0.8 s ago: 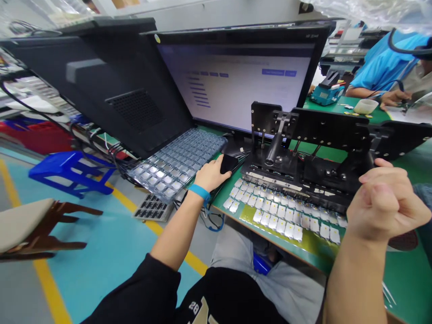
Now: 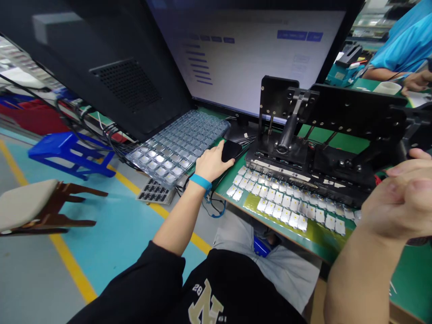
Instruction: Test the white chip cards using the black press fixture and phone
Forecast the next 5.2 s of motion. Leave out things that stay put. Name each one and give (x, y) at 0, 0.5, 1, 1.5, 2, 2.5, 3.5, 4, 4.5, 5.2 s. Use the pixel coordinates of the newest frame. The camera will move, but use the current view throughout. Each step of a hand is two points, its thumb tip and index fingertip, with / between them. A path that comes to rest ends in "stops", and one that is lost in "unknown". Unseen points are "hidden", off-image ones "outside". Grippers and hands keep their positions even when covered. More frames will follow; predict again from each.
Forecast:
left hand: (234, 159)/(223, 140) (234, 160)/(223, 138) (234, 159)/(222, 138) (234, 155)/(227, 137) (315, 154)/(317, 158) (311, 151)/(312, 157) (318, 157)/(314, 158) (312, 155)/(295, 168) (306, 149)/(314, 156) (305, 159)/(302, 158)
right hand: (411, 183)/(403, 205) (411, 184)/(406, 206) (409, 186)/(404, 206) (407, 186)/(400, 207) (404, 190)/(397, 203) (397, 188)/(397, 206) (397, 188)/(392, 202) unknown

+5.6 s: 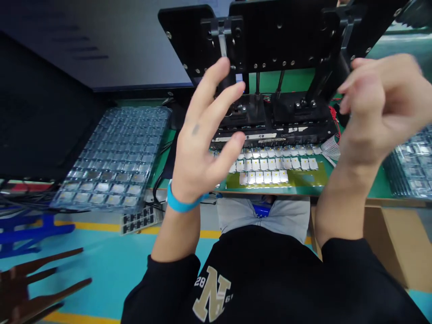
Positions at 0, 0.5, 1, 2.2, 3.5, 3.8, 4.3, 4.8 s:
white chip card: (243, 178) (243, 178) (243, 178) (243, 178) (239, 181) (236, 181) (227, 181) (225, 180)
white chip card: (251, 178) (251, 178) (251, 178) (251, 178) (247, 181) (244, 181) (235, 181) (233, 180)
white chip card: (259, 177) (259, 177) (259, 177) (259, 177) (255, 181) (251, 181) (242, 182) (241, 181)
white chip card: (267, 177) (267, 177) (267, 177) (267, 177) (262, 180) (259, 181) (250, 181) (249, 180)
white chip card: (275, 176) (275, 176) (275, 176) (275, 176) (270, 180) (266, 181) (257, 181) (255, 180)
white chip card: (283, 176) (283, 176) (283, 176) (283, 176) (277, 178) (272, 179) (263, 180) (261, 179)
left hand: (244, 147)/(236, 107) (254, 202)/(259, 186) (261, 199)/(262, 183) (217, 199)/(218, 184) (254, 203)/(255, 187) (252, 203)/(253, 186) (242, 201)/(243, 186) (239, 200)/(240, 187)
right hand: (384, 80)/(348, 128) (282, 186)/(275, 181) (281, 188)/(278, 180) (281, 189)/(277, 182) (279, 192)/(274, 184) (275, 195)/(269, 185) (265, 195)/(261, 184) (263, 195)/(259, 184)

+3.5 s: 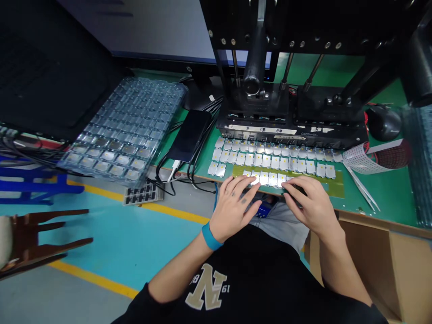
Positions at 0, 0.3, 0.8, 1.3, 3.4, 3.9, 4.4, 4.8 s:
white chip card: (246, 176) (242, 175) (233, 173) (232, 172) (239, 175) stops
white chip card: (255, 177) (251, 177) (241, 175) (239, 174) (250, 175) stops
white chip card: (264, 178) (260, 178) (250, 177) (248, 175) (258, 175) stops
white chip card: (273, 179) (269, 179) (259, 178) (257, 176) (265, 177) stops
white chip card: (281, 181) (277, 180) (267, 179) (265, 177) (275, 179) stops
white chip card: (290, 180) (286, 180) (276, 179) (274, 177) hidden hidden hidden hidden
left hand: (258, 202)/(262, 185) (256, 201)/(260, 184) (245, 197)/(250, 182) (242, 195)/(246, 181) (277, 70)/(272, 120) (279, 80)/(276, 121) (276, 88)/(277, 124) (279, 93)/(278, 125)
right hand: (287, 195)/(283, 186) (282, 198)/(278, 186) (271, 195)/(269, 183) (269, 195)/(267, 182) (366, 47)/(359, 94) (324, 89)/(366, 106) (324, 87)/(358, 106) (327, 80)/(351, 102)

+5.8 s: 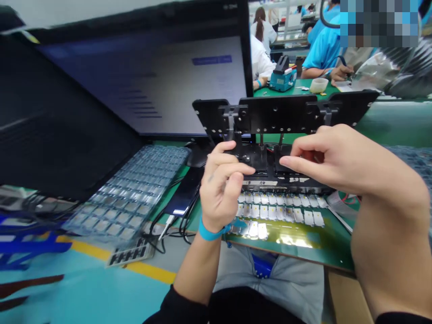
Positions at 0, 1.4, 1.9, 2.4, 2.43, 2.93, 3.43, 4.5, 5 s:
silver-backed chip card: hidden hidden hidden hidden hidden hidden hidden outside (292, 236)
right hand: (282, 163)/(302, 169) (277, 157)/(296, 161) (282, 153)/(293, 157) (332, 224)/(325, 223) (328, 230)/(321, 227) (311, 232)/(305, 224) (328, 255)/(320, 244) outside (290, 244)/(287, 228)

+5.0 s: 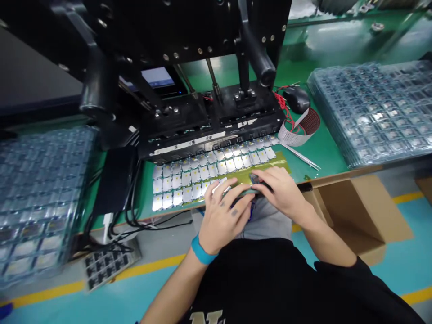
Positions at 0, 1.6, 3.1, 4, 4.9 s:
left hand: (247, 201)/(254, 195) (250, 195)/(252, 180) (266, 196)/(263, 179) (263, 198)/(264, 179) (271, 198)/(269, 178)

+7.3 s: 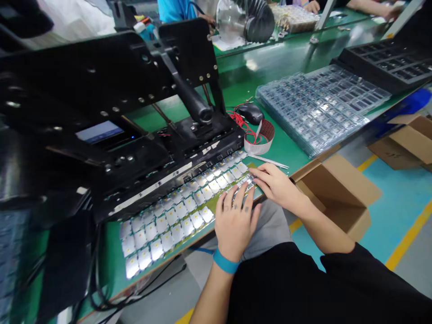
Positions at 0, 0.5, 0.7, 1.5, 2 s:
silver-backed chip card: hidden (303, 103) (308, 99) (256, 173) (256, 174)
right hand: (256, 182)/(247, 173) (308, 102)/(306, 103) (311, 96)/(312, 104) (260, 175)/(255, 167) (259, 174)/(254, 171)

